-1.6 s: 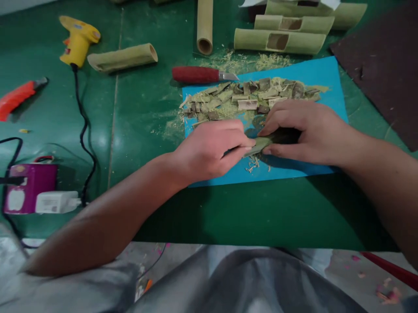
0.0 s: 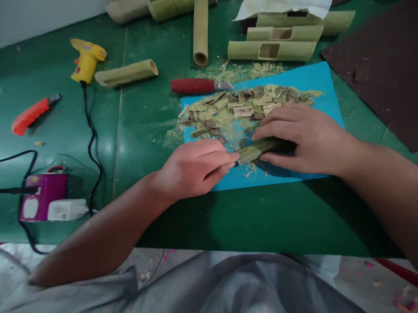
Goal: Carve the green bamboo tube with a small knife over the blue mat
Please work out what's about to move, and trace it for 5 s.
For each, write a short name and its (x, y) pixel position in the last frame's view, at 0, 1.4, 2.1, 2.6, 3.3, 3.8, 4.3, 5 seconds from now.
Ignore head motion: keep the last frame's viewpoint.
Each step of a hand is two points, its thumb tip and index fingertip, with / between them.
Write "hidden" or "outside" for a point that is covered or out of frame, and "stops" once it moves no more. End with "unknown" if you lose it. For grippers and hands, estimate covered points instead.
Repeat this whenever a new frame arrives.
green bamboo tube: (263, 149) (263, 155) (265, 154) (262, 157) (264, 153) (270, 153) (267, 139) (260, 143)
left hand: (229, 165)/(237, 160) (237, 164)/(243, 165) (238, 165)/(243, 165) (240, 165)/(244, 166) (242, 166)/(240, 168) (245, 168)/(251, 160) (240, 138)/(247, 130) (247, 137)/(244, 137)
right hand: (262, 155)/(258, 147) (258, 164)/(261, 157) (257, 164)/(262, 157) (257, 164)/(261, 157) (257, 164)/(262, 155) (282, 157)/(281, 154) (275, 147)/(282, 145) (262, 154)/(271, 151)

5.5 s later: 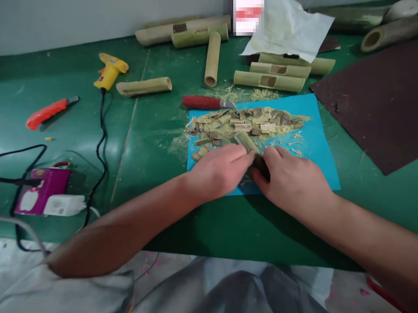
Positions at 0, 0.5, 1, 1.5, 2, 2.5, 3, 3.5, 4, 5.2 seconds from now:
left hand: (248, 152)/(246, 153) (249, 152)/(248, 152) (246, 148)/(246, 146) (247, 149)/(248, 147) (245, 148)/(249, 144) (247, 148)/(249, 144) (245, 149)/(250, 143) (248, 150)/(249, 150) (249, 154)/(250, 152) (248, 151)/(253, 145)
right hand: (257, 167)/(266, 167) (257, 167)/(266, 167) (257, 167)/(266, 168) (257, 167)/(267, 168) (257, 167)/(267, 168) (259, 166)/(270, 169) (263, 165)/(272, 172) (267, 166)/(271, 175) stops

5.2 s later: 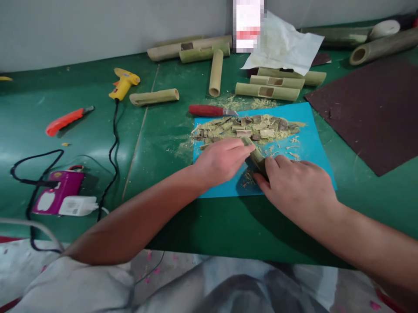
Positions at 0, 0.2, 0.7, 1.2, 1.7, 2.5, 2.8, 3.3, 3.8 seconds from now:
green bamboo tube: (257, 158) (257, 158) (256, 161) (254, 160) (254, 159) (252, 158) (251, 158) (255, 176) (251, 165)
left hand: (248, 154)/(253, 149) (243, 147)/(248, 141) (248, 157)/(252, 153) (248, 156)/(250, 154) unknown
right hand: (266, 170)/(273, 175) (263, 168)/(272, 173) (262, 170)/(271, 174) (260, 171)/(271, 176) (260, 171)/(270, 176) (260, 171)/(272, 175) (260, 170)/(272, 175) (261, 162)/(264, 149) (254, 175)/(261, 168)

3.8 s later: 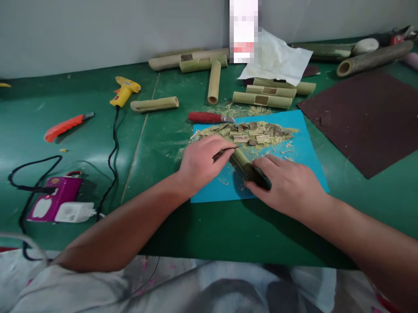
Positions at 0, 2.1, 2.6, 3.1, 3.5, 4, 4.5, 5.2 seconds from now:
small thin knife blade: (227, 150) hidden hidden hidden hidden hidden hidden (254, 171)
left hand: (233, 150)/(236, 149) (244, 160)/(242, 161) (242, 159)/(242, 160) unknown
right hand: (251, 179)/(258, 172) (257, 176)/(265, 179) (257, 175)/(267, 180) (259, 174)/(266, 179) (259, 174)/(266, 179) (258, 174)/(267, 179) (258, 175)/(266, 180) (258, 176)/(270, 183)

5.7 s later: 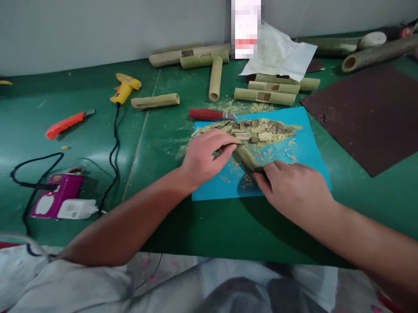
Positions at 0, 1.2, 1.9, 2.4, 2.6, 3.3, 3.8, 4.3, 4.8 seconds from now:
small thin knife blade: (230, 146) (229, 148) (225, 148) (227, 146) (227, 147) (234, 153) (234, 153) (239, 150) (246, 154)
left hand: (234, 145)/(240, 142) (236, 152)/(238, 147) (232, 150)/(234, 145) (230, 148)/(230, 147) (229, 147)/(230, 148) (238, 154)/(241, 148) (240, 156)/(242, 148) (238, 151)/(243, 149) (245, 159)/(246, 157)

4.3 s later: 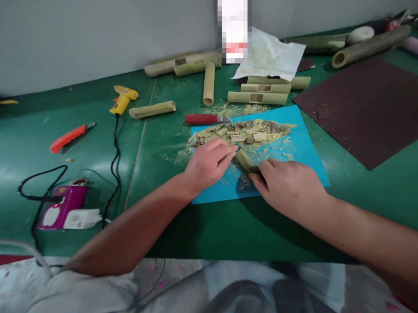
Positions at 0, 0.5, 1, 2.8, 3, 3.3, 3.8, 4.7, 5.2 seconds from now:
left hand: (234, 153)/(238, 150) (241, 160)/(242, 158) (235, 153)/(238, 151) (242, 162)/(243, 164) (242, 163)/(242, 164) (242, 161)/(241, 162) (240, 161)/(240, 163) (236, 158)/(239, 157) (237, 157)/(237, 158)
right hand: (254, 173)/(267, 179) (255, 174)/(268, 180) (255, 177)/(268, 183) (258, 178)/(270, 183) (259, 179)/(270, 184) (258, 178)/(271, 183) (258, 179)/(271, 182) (259, 178)/(272, 184) (259, 178)/(273, 186)

